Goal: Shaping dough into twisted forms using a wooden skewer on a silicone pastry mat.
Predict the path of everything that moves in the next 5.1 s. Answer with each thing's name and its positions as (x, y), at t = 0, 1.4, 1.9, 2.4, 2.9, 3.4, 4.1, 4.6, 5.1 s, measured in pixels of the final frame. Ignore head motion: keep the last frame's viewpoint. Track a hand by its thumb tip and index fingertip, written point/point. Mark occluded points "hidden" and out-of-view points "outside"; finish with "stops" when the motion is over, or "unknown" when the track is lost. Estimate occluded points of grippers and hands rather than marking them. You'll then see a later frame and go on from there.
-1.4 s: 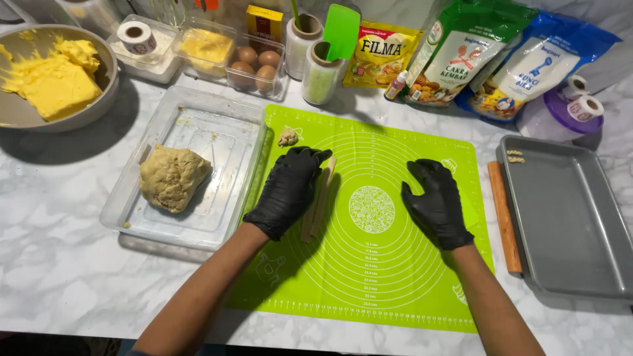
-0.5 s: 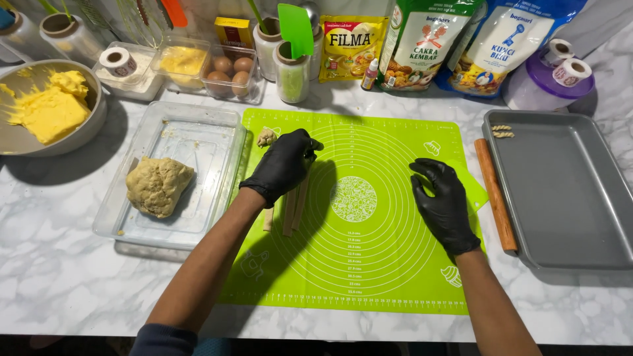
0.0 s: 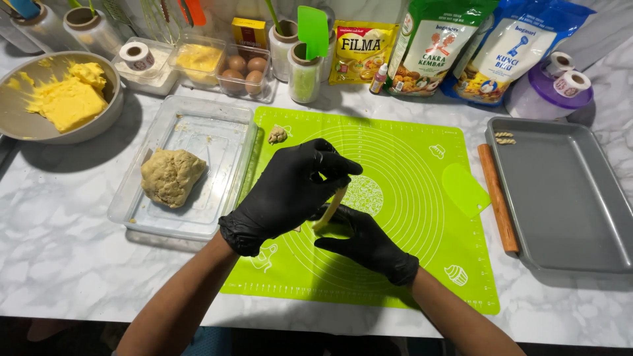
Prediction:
dough strip: (331, 209) (384, 187) (374, 186) (354, 185) (355, 184) (357, 183) (370, 186) (375, 188) (395, 189)
left hand: (345, 180)/(357, 169) (346, 179)/(354, 174) (340, 182)/(347, 179) (343, 181)/(346, 181) (349, 183)/(348, 185) (343, 188)/(338, 183) (358, 192)/(351, 178) (365, 194)/(362, 175) (369, 195)/(378, 185)
right hand: (311, 244)/(312, 211) (419, 192)/(415, 184) (397, 184)/(394, 177) (354, 182)/(354, 179) (355, 184)/(355, 182) (358, 186)/(357, 178) (370, 189)/(370, 178) (375, 190)/(375, 187) (387, 190)/(382, 185)

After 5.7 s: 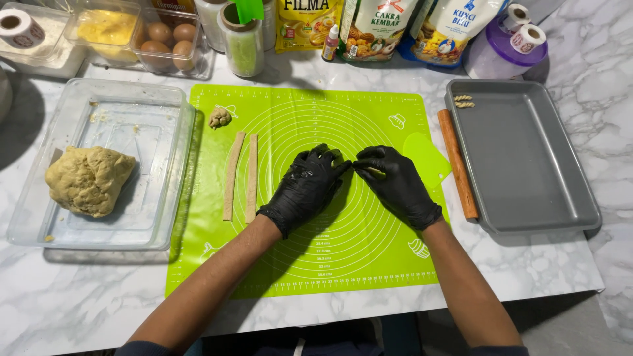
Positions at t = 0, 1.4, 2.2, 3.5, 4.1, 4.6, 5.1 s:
dough strip: (364, 169) (361, 167) (359, 170) (354, 169) (354, 184) (349, 205) (344, 226)
left hand: (342, 180)/(349, 165) (364, 184)/(375, 164) (372, 185)/(386, 167) (347, 212)/(342, 157) (344, 233)/(347, 185) (343, 257)/(346, 201) (305, 229)/(307, 204)
right hand: (358, 171)/(354, 165) (380, 173)/(378, 165) (390, 177)/(388, 170) (349, 201)/(363, 162) (347, 218)/(359, 178) (337, 236)/(349, 194) (371, 244)/(375, 215)

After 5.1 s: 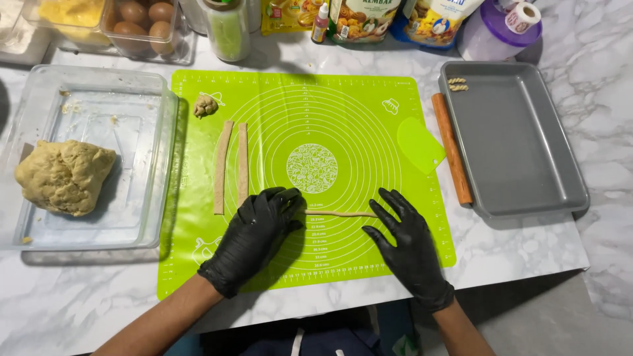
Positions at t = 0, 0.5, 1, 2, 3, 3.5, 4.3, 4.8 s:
dough strip: (338, 214) (351, 170) (343, 164) (319, 203) (343, 141) (330, 148) (326, 166) (315, 170)
left hand: (299, 218)/(300, 193) (302, 157)/(304, 158) (332, 198)/(334, 160) (257, 201)/(290, 173) (292, 135)/(314, 116) (305, 132)/(304, 115) (290, 144)/(311, 126) (298, 135)/(302, 136)
right hand: (366, 230)/(370, 201) (379, 177)/(381, 171) (333, 190)/(349, 154) (329, 257)/(341, 221) (359, 181)/(374, 155) (324, 210)/(350, 174) (313, 224)/(350, 187) (260, 257)/(293, 209)

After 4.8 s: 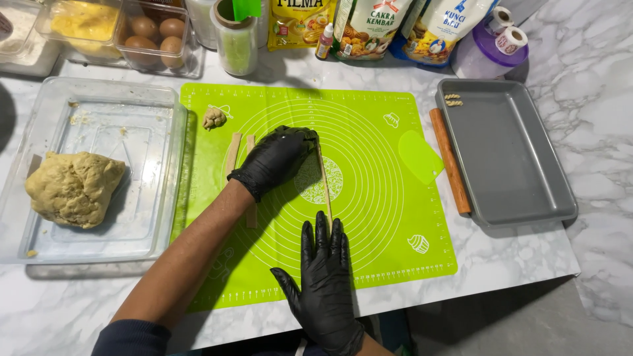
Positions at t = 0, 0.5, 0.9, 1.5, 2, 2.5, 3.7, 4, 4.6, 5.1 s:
dough strip: (325, 183) (325, 182) (326, 184) (351, 186) (351, 180) (368, 164) (332, 181) (327, 172) stops
left hand: (307, 149)/(311, 150) (303, 145)/(327, 134) (311, 146)/(315, 148) (353, 178)/(349, 171) (358, 170)/(354, 161) (369, 171)/(367, 160) (308, 184)/(300, 182) (305, 179)/(297, 175) (301, 176)/(294, 176) (303, 173)/(294, 175)
right hand: (273, 269)/(306, 221) (338, 268)/(306, 230) (345, 247)/(314, 224) (364, 173)/(368, 161) (368, 169)/(373, 156) (338, 189)/(372, 142) (347, 171)/(353, 169) (336, 145)/(348, 153) (326, 142)/(348, 152) (343, 166)/(343, 161)

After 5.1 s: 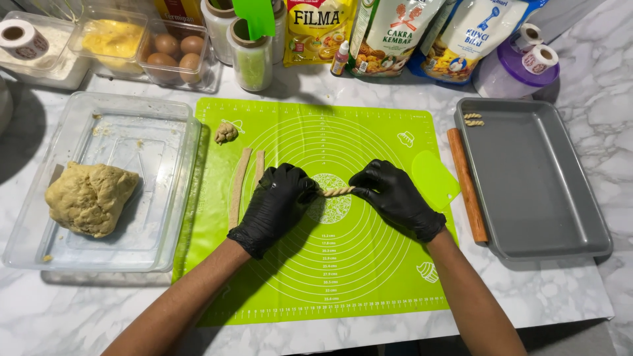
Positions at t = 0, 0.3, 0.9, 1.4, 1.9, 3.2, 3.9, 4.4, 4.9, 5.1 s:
dough strip: (336, 192) (339, 191) (340, 191) (343, 193) hidden hidden (343, 193) (335, 196) (325, 197) (317, 198)
green plastic dough scraper: (435, 179) (435, 179) (435, 179) (425, 168) (416, 173) (380, 190) (394, 206) (389, 200) (346, 196) (332, 192)
left hand: (311, 192)/(301, 193) (312, 196)/(307, 197) (318, 195)/(313, 195) (318, 200)/(316, 192) (361, 190)/(351, 190) (351, 199)/(347, 191) (330, 204)/(334, 184) (310, 200)/(306, 197) stops
right hand: (351, 188)/(351, 183) (356, 189)/(358, 187) (361, 191)/(361, 188) (416, 173)/(426, 161) (406, 183)/(418, 169) (371, 177)/(382, 153) (393, 208)/(393, 185) (387, 201)/(388, 176) (344, 193)/(349, 173) (326, 187)/(334, 168)

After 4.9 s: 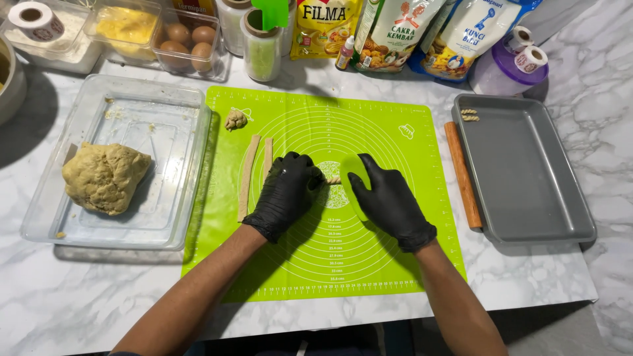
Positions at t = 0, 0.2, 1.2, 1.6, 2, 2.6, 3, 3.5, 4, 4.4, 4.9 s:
dough strip: (333, 181) (326, 182) (344, 181) (344, 181) (344, 181) (344, 181) (346, 181) (346, 181) (346, 180) (352, 180) (482, 135)
green plastic dough scraper: (352, 181) (339, 177) (409, 186) (414, 184) (414, 184) (414, 184) (414, 184) (414, 184) (414, 184) (414, 184) hidden
left hand: (318, 184)/(313, 188) (319, 183)/(313, 187) (310, 181)/(311, 175) (319, 175)/(321, 170) (318, 167)/(317, 158) (247, 128)/(239, 117) (321, 190)/(314, 183) (320, 186)/(317, 184) (324, 183)/(320, 183) (332, 181)/(327, 180) (459, 135)/(452, 136)
right hand: (352, 176)/(356, 158) (335, 171)/(342, 154) (401, 180)/(413, 152) (370, 182)/(368, 177) (326, 167)/(318, 160) (375, 172)/(369, 159) (366, 183)/(364, 177) (364, 184)/(364, 177) (362, 183)/(362, 180) (366, 181)/(368, 179) (494, 138)/(494, 131)

